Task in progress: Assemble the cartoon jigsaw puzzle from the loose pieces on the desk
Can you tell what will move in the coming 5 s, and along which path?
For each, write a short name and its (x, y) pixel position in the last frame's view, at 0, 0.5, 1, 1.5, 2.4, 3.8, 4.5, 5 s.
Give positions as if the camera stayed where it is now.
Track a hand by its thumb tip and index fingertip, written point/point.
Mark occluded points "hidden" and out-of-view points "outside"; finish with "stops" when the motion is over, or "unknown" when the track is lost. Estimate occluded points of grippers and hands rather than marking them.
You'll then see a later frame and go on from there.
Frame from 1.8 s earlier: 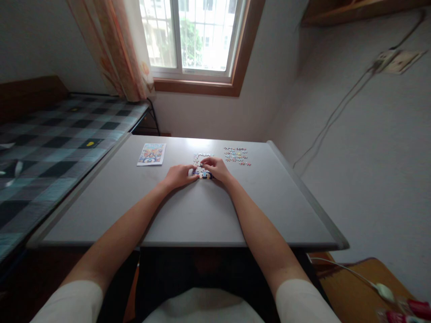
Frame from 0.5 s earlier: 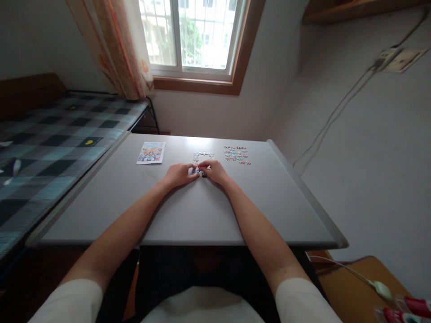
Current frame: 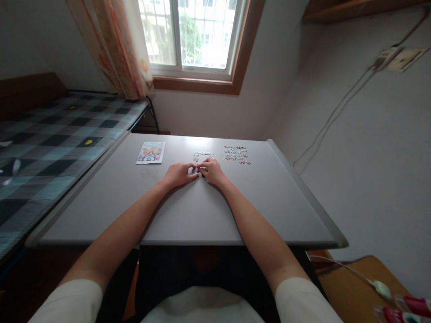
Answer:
right hand: (200, 169)/(196, 167) (200, 168)/(198, 169) (212, 160)/(209, 160) (215, 162)/(214, 162) stops

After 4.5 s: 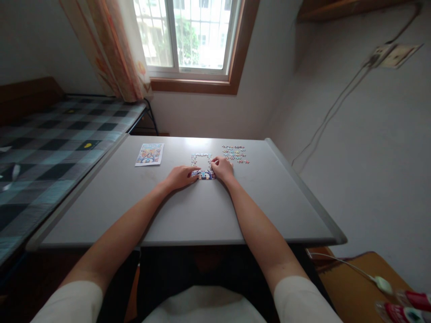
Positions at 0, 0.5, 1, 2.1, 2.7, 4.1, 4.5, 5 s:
right hand: (213, 163)/(211, 164) (213, 163)/(211, 164) (213, 163)/(212, 164) (213, 163)/(211, 164) (213, 164)/(211, 164) (243, 147)/(242, 146) stops

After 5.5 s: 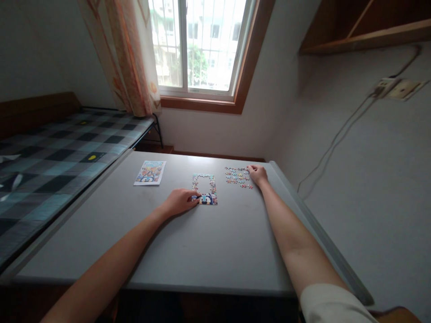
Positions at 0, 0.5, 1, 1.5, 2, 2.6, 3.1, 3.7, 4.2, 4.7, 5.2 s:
small colorful jigsaw piece: hidden hidden hidden (247, 177) (247, 177) (214, 175) (204, 190) stops
left hand: (198, 200)/(200, 197) (198, 199)/(200, 196) (200, 199)/(201, 195) (199, 199)/(201, 195) (198, 199)/(201, 197) (200, 201)/(202, 199) (199, 202)/(201, 199) (199, 202)/(201, 199) (200, 202)/(202, 199) (194, 190)/(191, 185) (195, 194)/(193, 188)
right hand: (249, 167)/(247, 168) (252, 166)/(250, 166) (256, 167)/(254, 167) (247, 176)/(248, 177) (246, 177)/(248, 176) (213, 175)/(213, 173) (204, 190)/(202, 190) (204, 191)/(202, 191) (206, 191)/(205, 192) (213, 187)/(211, 187) (212, 188)/(210, 188)

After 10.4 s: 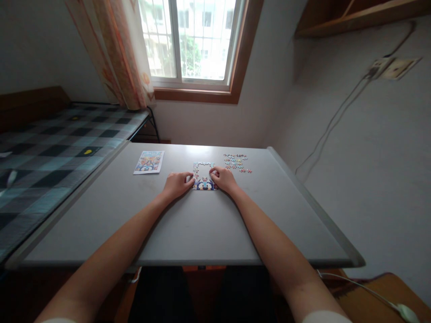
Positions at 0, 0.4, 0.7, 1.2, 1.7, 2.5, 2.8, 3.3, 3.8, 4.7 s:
small dark-patterned jigsaw piece: (225, 155) (225, 155) (225, 155) (225, 155) (225, 155) (225, 155) (225, 155) (225, 154) (224, 155) (201, 175)
right hand: (212, 175)/(210, 174) (212, 175)/(210, 174) (212, 175)/(210, 174) (212, 175)/(210, 174) (212, 175)/(210, 174) (212, 175)/(210, 174) (216, 164)/(213, 163) (227, 155)/(228, 153) (227, 156)/(227, 155) (203, 177)/(200, 177)

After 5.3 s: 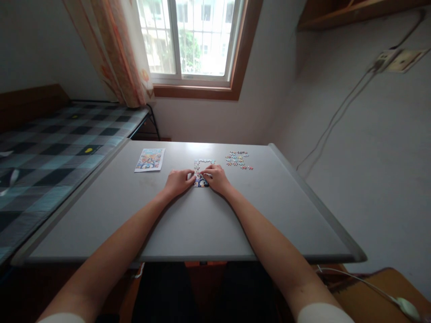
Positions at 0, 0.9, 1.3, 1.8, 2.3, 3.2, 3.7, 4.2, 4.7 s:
small dark-patterned jigsaw piece: (201, 173) (202, 174) (202, 174) (202, 174) (215, 164) (210, 174) (211, 174) (213, 170) (211, 174)
right hand: (203, 174)/(199, 174) (209, 173)/(202, 174) (208, 174)/(201, 175) (202, 176)/(201, 175) (217, 165)/(216, 165) (213, 175)/(210, 175) stops

